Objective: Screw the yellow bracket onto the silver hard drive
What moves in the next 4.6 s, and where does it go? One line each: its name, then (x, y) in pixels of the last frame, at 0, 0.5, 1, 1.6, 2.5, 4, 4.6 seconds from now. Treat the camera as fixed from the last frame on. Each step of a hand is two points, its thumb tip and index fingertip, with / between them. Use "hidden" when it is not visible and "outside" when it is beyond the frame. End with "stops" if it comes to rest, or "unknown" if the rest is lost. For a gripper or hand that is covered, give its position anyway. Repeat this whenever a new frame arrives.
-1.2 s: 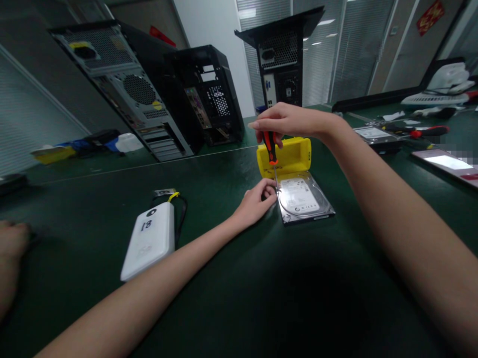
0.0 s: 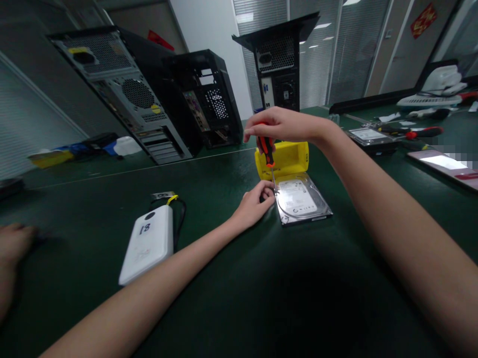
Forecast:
left hand: (274, 197)/(278, 190) (274, 197)/(278, 190) (274, 197)/(278, 190) (274, 197)/(278, 190) (274, 197)/(278, 191) (289, 207)/(286, 185) unknown
right hand: (249, 135)/(246, 144) (248, 133)/(253, 146) (255, 128)/(242, 138) (254, 134)/(247, 131) (250, 141)/(261, 135) (248, 132)/(252, 143) (244, 133)/(257, 144)

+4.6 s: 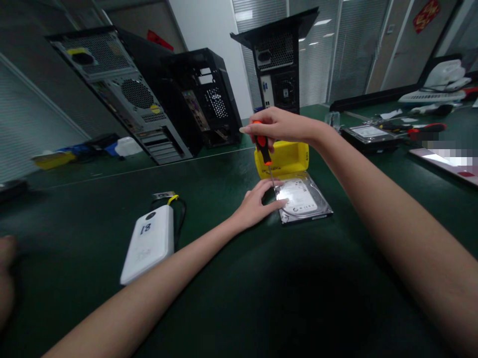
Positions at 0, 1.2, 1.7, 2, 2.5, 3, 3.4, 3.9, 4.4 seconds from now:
right hand: (242, 132)/(255, 143) (245, 134)/(254, 143) (250, 126)/(254, 143) (252, 128)/(256, 142) (253, 130)/(260, 143) (257, 134)/(260, 142) (255, 135)/(261, 143) (257, 135)/(264, 143) (253, 139)/(263, 144)

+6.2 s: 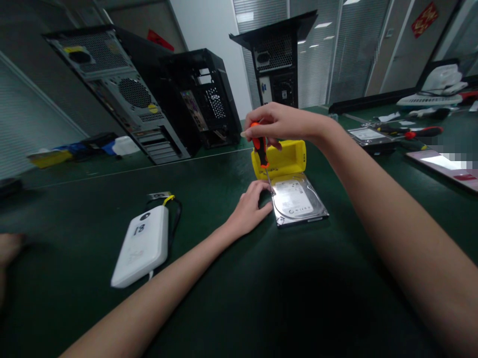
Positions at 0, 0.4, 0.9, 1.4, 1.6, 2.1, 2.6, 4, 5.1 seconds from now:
right hand: (247, 139)/(253, 143) (247, 138)/(254, 143) (247, 131)/(257, 144) (254, 133)/(253, 141) (252, 137)/(252, 144) (251, 137)/(254, 143) (251, 132)/(261, 143) (248, 143)/(255, 145) (252, 129)/(257, 144)

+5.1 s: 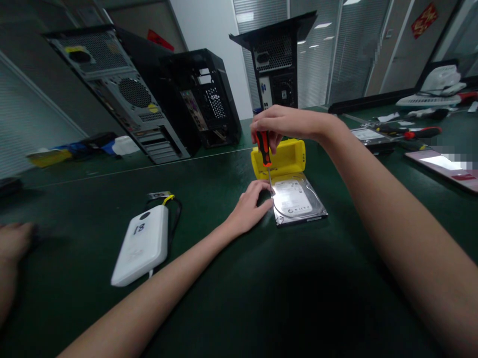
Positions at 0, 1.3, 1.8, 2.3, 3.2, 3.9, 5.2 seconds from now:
right hand: (252, 128)/(257, 143) (240, 141)/(256, 144) (238, 133)/(256, 143) (255, 126)/(259, 143) (249, 134)/(248, 143) (235, 141)/(248, 145) (240, 130)/(244, 144)

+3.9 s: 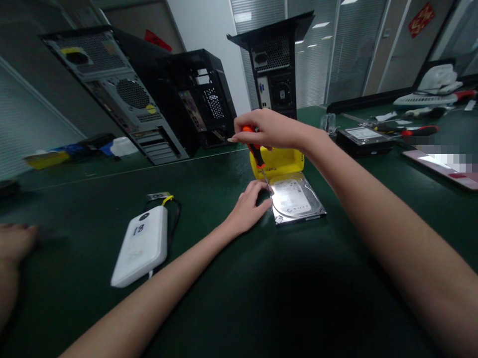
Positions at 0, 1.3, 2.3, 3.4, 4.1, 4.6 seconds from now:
right hand: (233, 142)/(246, 145) (238, 131)/(242, 145) (239, 139)/(250, 147) (241, 130)/(248, 147) (237, 135)/(245, 147) (242, 130)/(247, 146)

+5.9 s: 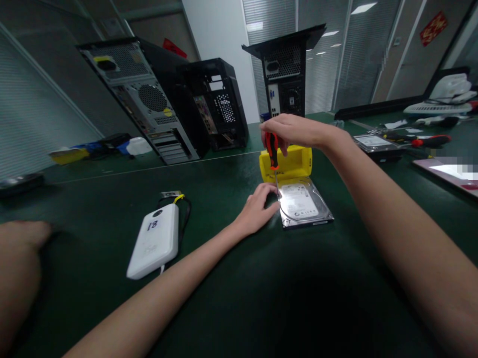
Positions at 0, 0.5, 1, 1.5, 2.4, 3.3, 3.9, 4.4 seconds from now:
right hand: (259, 129)/(268, 147) (264, 136)/(263, 147) (258, 145)/(267, 151) (257, 140)/(261, 147) (258, 141)/(255, 145) (254, 132)/(263, 151) (252, 136)/(265, 151) (252, 140)/(264, 150)

